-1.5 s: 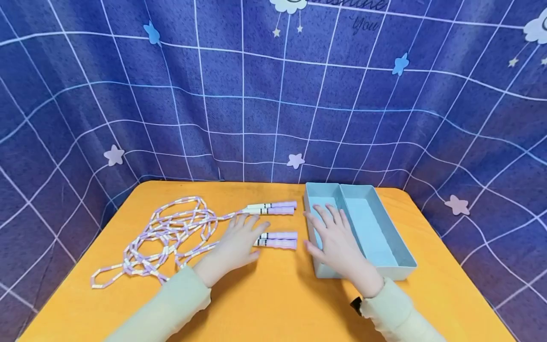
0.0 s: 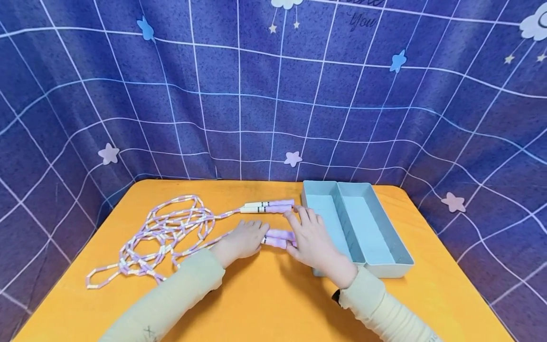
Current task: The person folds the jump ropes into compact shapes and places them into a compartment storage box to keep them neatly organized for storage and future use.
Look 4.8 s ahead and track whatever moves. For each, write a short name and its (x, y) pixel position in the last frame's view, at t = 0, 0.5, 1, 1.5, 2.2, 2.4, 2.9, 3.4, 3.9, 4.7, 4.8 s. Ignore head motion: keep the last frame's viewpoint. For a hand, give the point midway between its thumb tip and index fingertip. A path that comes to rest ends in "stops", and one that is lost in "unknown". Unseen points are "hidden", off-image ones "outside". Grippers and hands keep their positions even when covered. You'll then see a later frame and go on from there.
purple and white beaded jump rope: (268, 238) (277, 222) (282, 217) (287, 215) (283, 204) (283, 199) (294, 176) (310, 163) (307, 172) (285, 198) (285, 198)
left hand: (257, 239) (264, 222) (269, 213) (273, 212) (262, 210) (253, 213) (234, 231) (224, 241) (226, 235) (257, 203) (264, 197)
right hand: (280, 229) (281, 224) (284, 216) (290, 211) (305, 199) (311, 193) (331, 174) (350, 166) (346, 173) (319, 187) (316, 187)

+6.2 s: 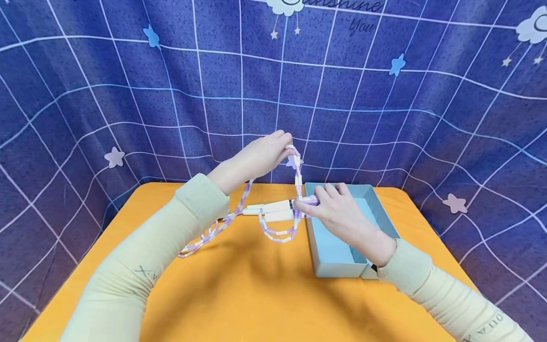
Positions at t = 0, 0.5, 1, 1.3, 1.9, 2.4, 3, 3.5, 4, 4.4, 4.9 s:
purple and white beaded jump rope: (280, 211) (288, 205) (291, 198) (292, 195) (296, 184) (301, 176) (303, 179) (303, 198) (289, 206) (284, 222) (282, 224)
left hand: (286, 151) (268, 159) (258, 179) (259, 191) (258, 221) (268, 237) (282, 237) (284, 204) (283, 174) (283, 165) (272, 167)
right hand: (299, 204) (311, 198) (317, 192) (319, 188) (324, 179) (328, 175) (328, 178) (319, 190) (311, 199) (302, 210) (300, 212)

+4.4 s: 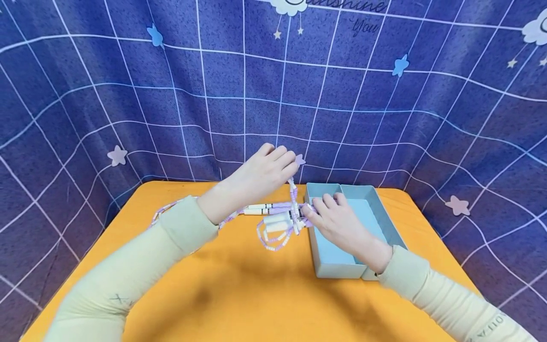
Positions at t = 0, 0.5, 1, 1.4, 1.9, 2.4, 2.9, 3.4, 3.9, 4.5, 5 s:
purple and white beaded jump rope: (285, 222) (284, 224) (286, 218) (290, 213) (296, 207) (292, 208) (293, 197) (297, 168) (305, 154) (307, 166) (304, 193)
left hand: (285, 165) (274, 167) (255, 174) (247, 183) (243, 191) (245, 192) (252, 198) (267, 217) (280, 218) (287, 210) (281, 189)
right hand: (304, 211) (302, 212) (307, 209) (316, 207) (322, 204) (315, 203) (315, 195) (321, 177) (327, 160) (327, 166) (319, 187)

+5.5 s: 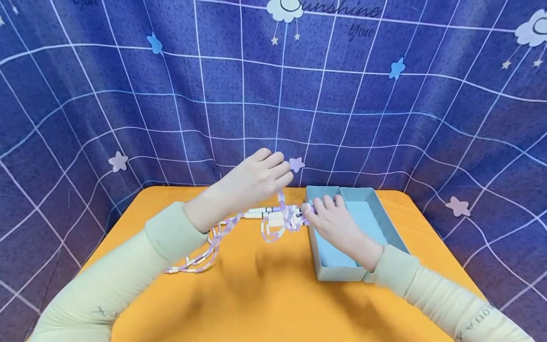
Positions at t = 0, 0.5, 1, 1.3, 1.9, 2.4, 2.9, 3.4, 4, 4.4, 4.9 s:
purple and white beaded jump rope: (286, 219) (281, 247) (284, 260) (288, 259) (291, 249) (297, 230) (295, 193) (301, 167) (317, 160) (321, 162) (312, 176)
left hand: (276, 173) (264, 161) (256, 164) (254, 170) (246, 182) (251, 196) (260, 206) (274, 222) (271, 230) (265, 228) (269, 221)
right hand: (303, 209) (294, 228) (295, 235) (298, 234) (305, 231) (311, 217) (311, 192) (319, 178) (335, 170) (343, 169) (334, 176)

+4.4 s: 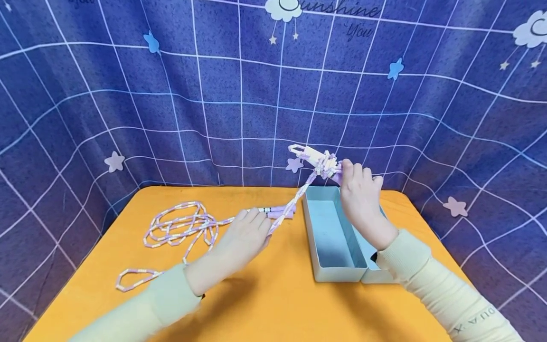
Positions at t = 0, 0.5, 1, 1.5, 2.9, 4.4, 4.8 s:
purple and white beaded jump rope: (320, 162) (310, 176) (299, 198) (281, 230) (277, 254) (296, 198) (299, 177)
left hand: (263, 229) (268, 222) (269, 202) (263, 180) (251, 174) (253, 208) (265, 220)
right hand: (341, 169) (332, 177) (315, 192) (297, 215) (293, 232) (312, 196) (314, 183)

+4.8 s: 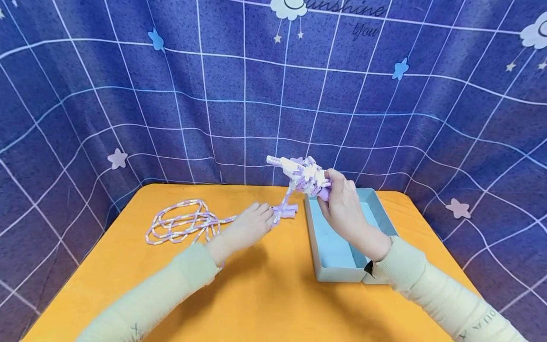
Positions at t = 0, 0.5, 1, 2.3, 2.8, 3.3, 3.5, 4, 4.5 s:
purple and white beaded jump rope: (303, 177) (300, 169) (300, 174) (282, 206) (278, 219) (281, 228) (281, 229) (284, 231) (287, 222)
left hand: (267, 219) (279, 233) (282, 226) (261, 165) (247, 161) (234, 155) (232, 155) (239, 170) (246, 191)
right hand: (318, 183) (319, 176) (317, 173) (299, 198) (295, 205) (297, 215) (297, 216) (302, 218) (302, 211)

